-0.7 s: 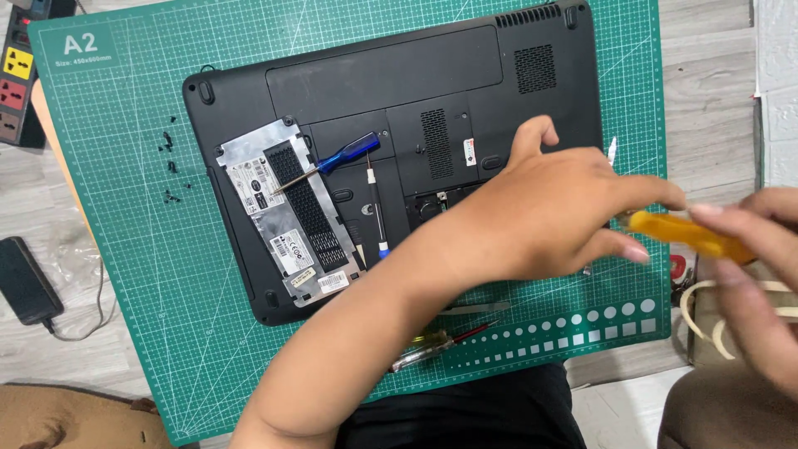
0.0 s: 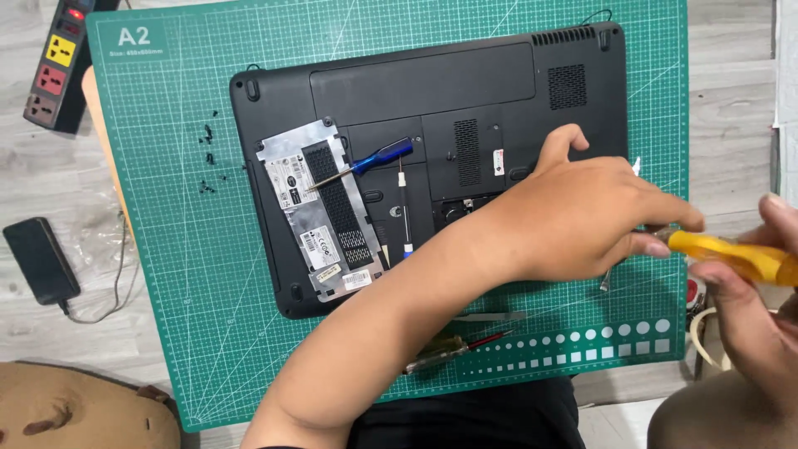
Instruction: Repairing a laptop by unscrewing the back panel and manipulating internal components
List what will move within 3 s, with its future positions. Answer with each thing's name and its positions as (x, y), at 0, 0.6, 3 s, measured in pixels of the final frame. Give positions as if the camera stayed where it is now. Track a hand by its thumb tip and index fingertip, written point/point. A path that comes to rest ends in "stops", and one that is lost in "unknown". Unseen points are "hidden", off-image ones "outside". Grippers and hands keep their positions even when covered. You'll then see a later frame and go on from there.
yellow-handled screwdriver: (716, 251) (686, 238) (726, 278)
left hand: (664, 252)/(694, 230) (675, 269)/(681, 213) (435, 122)/(424, 138)
right hand: (702, 269)/(764, 210) (714, 265)/(722, 237) (778, 292)/(779, 266)

